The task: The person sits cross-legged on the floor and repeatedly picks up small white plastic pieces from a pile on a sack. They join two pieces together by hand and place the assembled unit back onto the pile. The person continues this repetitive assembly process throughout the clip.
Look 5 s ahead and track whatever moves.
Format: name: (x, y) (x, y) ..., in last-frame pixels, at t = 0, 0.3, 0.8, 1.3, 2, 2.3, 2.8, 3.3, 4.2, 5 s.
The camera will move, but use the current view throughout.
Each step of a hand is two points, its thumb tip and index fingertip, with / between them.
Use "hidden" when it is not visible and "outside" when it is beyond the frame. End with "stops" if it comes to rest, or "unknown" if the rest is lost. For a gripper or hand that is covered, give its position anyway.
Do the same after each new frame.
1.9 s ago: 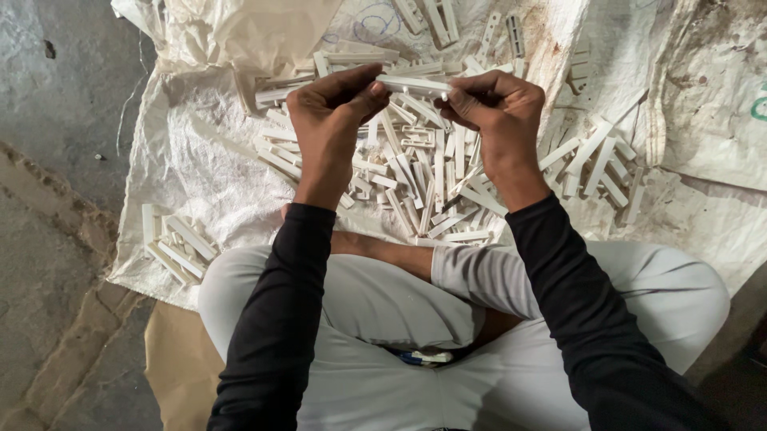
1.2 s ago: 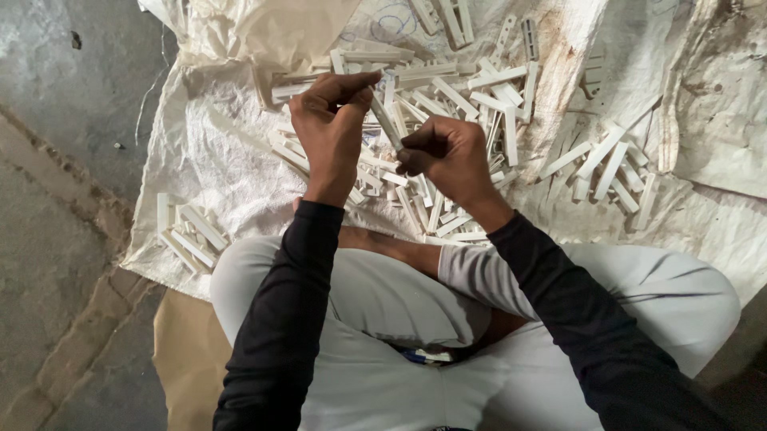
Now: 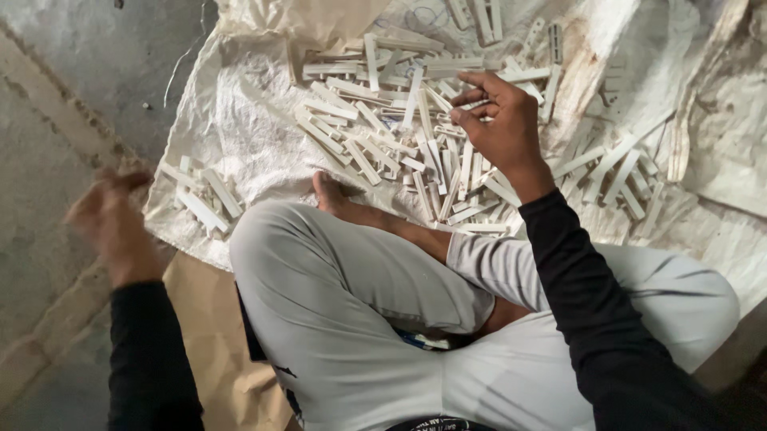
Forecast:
flat white plastic strip: (412, 96) (412, 96) (412, 96) (412, 96) (412, 96) (412, 96) (441, 106) (438, 66) hidden (422, 81)
left hand: (107, 166)/(123, 163) (210, 245)/(256, 284) (344, 221)/(361, 261) (386, 209)/(397, 246) (365, 169)/(371, 207) (329, 84)/(338, 123) (440, 94)/(421, 84) (444, 68)/(430, 70) (393, 32)/(383, 65) (407, 45)/(438, 37)
right hand: (455, 113)/(459, 75) (465, 114)/(470, 76) (468, 112)/(473, 71) (465, 117)/(471, 69) (469, 115)/(476, 70) (472, 117)/(483, 63) (490, 110)/(497, 70) (485, 115)/(486, 83) (442, 151)/(445, 141) (501, 83)/(504, 66)

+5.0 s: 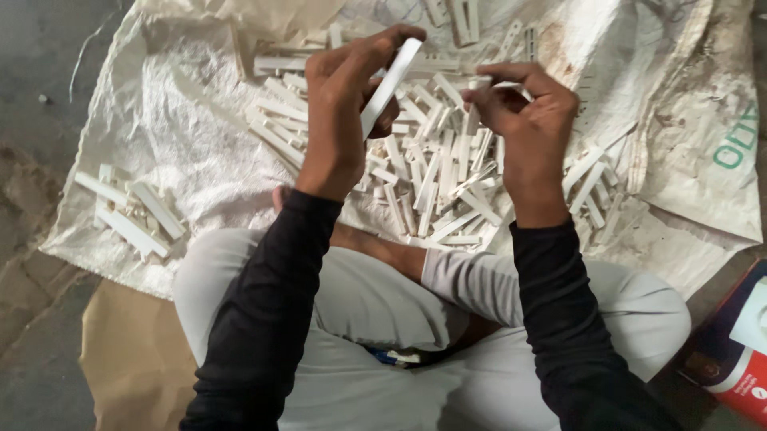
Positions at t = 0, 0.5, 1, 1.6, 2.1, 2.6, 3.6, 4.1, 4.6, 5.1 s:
flat white plastic strip: (389, 86) (424, 96) (428, 95) (430, 106) (427, 107) (429, 107) (424, 117) (444, 99) (452, 100) (172, 75)
white plastic channel piece: (506, 89) (515, 73) (518, 78) (512, 71) (510, 70) (508, 71) (440, 106) (458, 95) hidden hidden
left hand: (380, 52)/(416, 42) (427, 68)/(452, 46) (436, 73)/(452, 51) (436, 81)/(459, 59) (417, 68)/(456, 59) (422, 68)/(458, 59) (398, 74)/(448, 68) (444, 97)/(455, 92) (457, 98)/(465, 80) (204, 74)/(181, 24)
right hand: (476, 93)/(481, 75) (546, 72)/(560, 49) (562, 55)/(562, 44) (556, 58)/(563, 53) (552, 60)/(560, 57) (550, 58)/(558, 55) (451, 95)/(456, 86) (452, 99)/(453, 65) (452, 97)/(447, 66) (481, 82)/(508, 45)

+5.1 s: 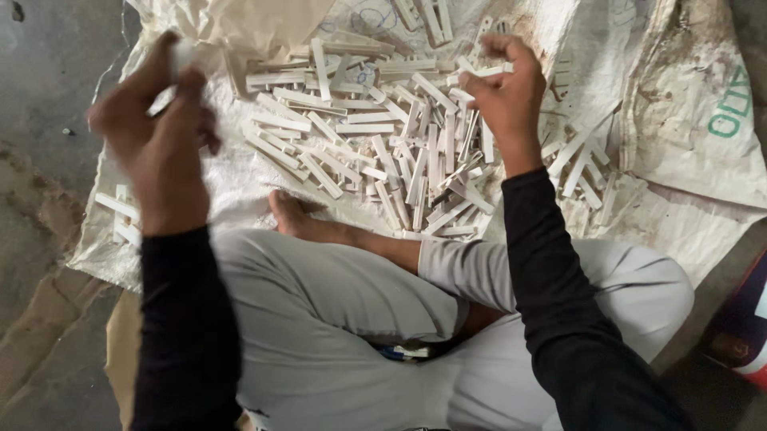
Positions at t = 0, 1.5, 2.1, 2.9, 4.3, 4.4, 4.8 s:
flat white plastic strip: (171, 79) (160, 241) stops
flat white plastic strip: hidden hidden (430, 127) (392, 121) (361, 112) (357, 110) (371, 99)
white plastic channel piece: hidden hidden (443, 108) (464, 98) (389, 140) (396, 125) (457, 85)
left hand: (198, 76)/(177, 36) (226, 124)/(216, 93) (399, 114)/(397, 91) (382, 87)/(393, 88) (361, 79)/(377, 86) (356, 78)/(372, 78) (376, 83)/(386, 73)
right hand: (457, 72)/(479, 36) (474, 92)/(474, 93) (437, 124)/(451, 125) (449, 107)/(474, 74) (391, 141)/(385, 128) (407, 124)/(403, 119) (454, 73)/(448, 71)

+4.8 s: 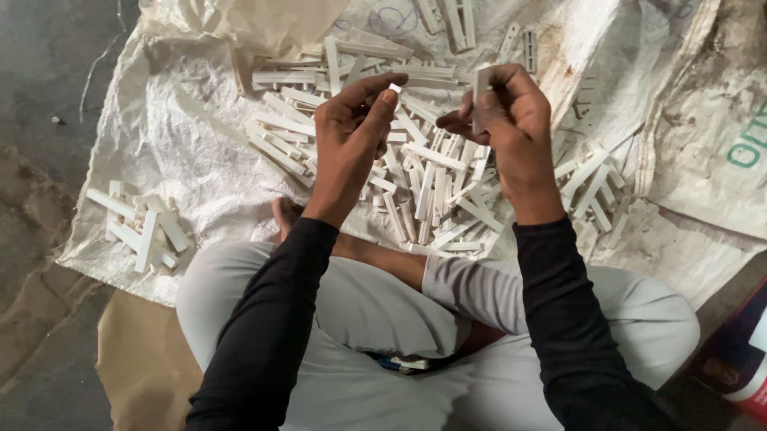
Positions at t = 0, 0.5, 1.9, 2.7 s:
flat white plastic strip: (386, 110) (386, 115) (391, 135) (401, 133)
white plastic channel piece: (481, 101) (486, 95) (458, 103) (451, 108)
left hand: (393, 95)/(403, 81) (389, 106)/(398, 82) (379, 114)/(414, 100) (404, 118)/(414, 100)
right hand: (479, 86)/(472, 83) (493, 79)/(479, 84) (474, 99)/(471, 102) (462, 107)/(463, 112)

